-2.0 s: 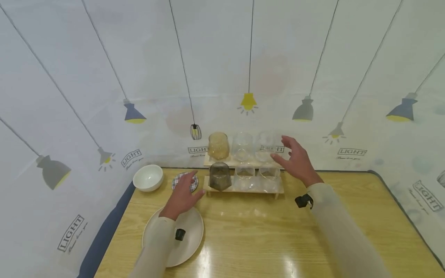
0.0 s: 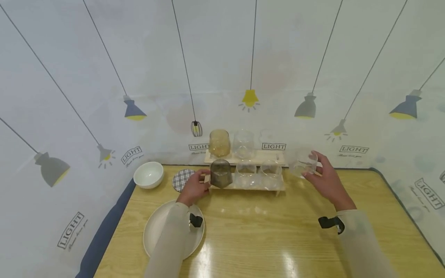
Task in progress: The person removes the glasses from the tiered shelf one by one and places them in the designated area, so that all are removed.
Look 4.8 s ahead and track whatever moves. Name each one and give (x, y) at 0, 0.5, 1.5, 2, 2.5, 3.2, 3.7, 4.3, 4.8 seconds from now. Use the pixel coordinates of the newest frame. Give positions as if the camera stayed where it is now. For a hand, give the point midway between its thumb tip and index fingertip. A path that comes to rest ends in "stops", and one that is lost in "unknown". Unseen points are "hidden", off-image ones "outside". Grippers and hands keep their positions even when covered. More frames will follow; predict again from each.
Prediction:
clear faceted glass: (303, 163) (309, 183) (308, 188) stops
clear faceted glass: (244, 144) (244, 144) (244, 144) (244, 144) (244, 144) (244, 144) (244, 143) (254, 140) (273, 144)
right hand: (304, 159) (309, 177) (312, 177) (300, 162) (272, 149) (248, 137) (243, 140) (253, 136) (273, 141)

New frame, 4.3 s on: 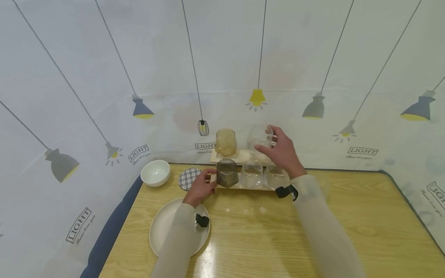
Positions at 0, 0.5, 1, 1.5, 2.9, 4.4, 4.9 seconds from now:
clear faceted glass: (261, 140) (280, 144) (319, 160) (348, 172) (349, 193) stops
right hand: (260, 136) (281, 141) (316, 156) (346, 167) (346, 186) (273, 149) (242, 137)

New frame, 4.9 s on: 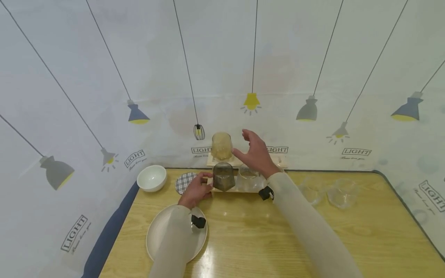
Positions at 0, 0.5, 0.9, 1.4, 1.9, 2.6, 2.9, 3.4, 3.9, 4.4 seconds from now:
amber faceted glass: (222, 146) (222, 145) (223, 144) (239, 140) (267, 148) (313, 163) (334, 171) (377, 174) (376, 193) (376, 194)
right hand: (237, 140) (224, 142) (224, 141) (240, 137) (267, 144) (312, 159) (333, 166) (376, 168) (373, 185) unknown

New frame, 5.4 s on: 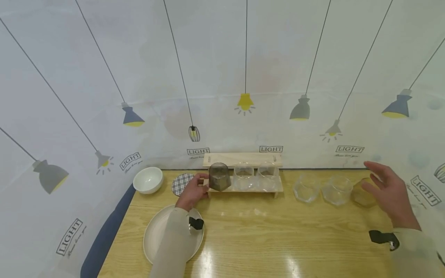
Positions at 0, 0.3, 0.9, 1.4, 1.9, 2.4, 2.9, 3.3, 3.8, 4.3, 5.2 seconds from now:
clear gold-rimmed glass: (267, 178) (267, 178) (267, 178) (269, 177) (269, 176) (279, 189) (301, 209) (312, 215) stops
right hand: (356, 169) (334, 165) (288, 166) (267, 171) (266, 172) (277, 185) (297, 203) (308, 209) (311, 208) (309, 198) (263, 178)

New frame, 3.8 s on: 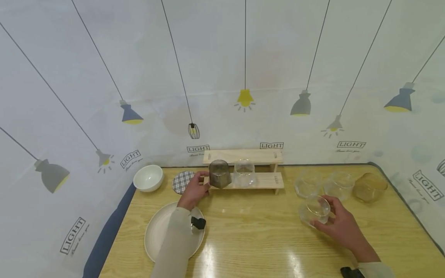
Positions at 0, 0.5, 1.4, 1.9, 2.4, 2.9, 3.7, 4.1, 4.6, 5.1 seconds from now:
clear gold-rimmed glass: (244, 173) (244, 173) (244, 173) (244, 173) (246, 176) (260, 188) (329, 204) (357, 204) (359, 217) (356, 217)
right hand: (311, 204) (310, 195) (264, 175) (245, 170) (245, 173) (258, 183) (321, 198) (349, 198) (354, 210) (352, 209)

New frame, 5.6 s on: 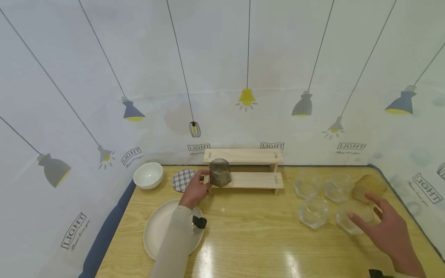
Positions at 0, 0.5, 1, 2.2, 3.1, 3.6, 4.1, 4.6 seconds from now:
smoky gray faceted glass: (220, 172) (220, 172) (220, 172) (220, 171) (239, 174) (272, 181) (313, 189) (361, 196)
right hand: (350, 198) (316, 188) (278, 178) (219, 168) (238, 171) (270, 178) (310, 184) (352, 190)

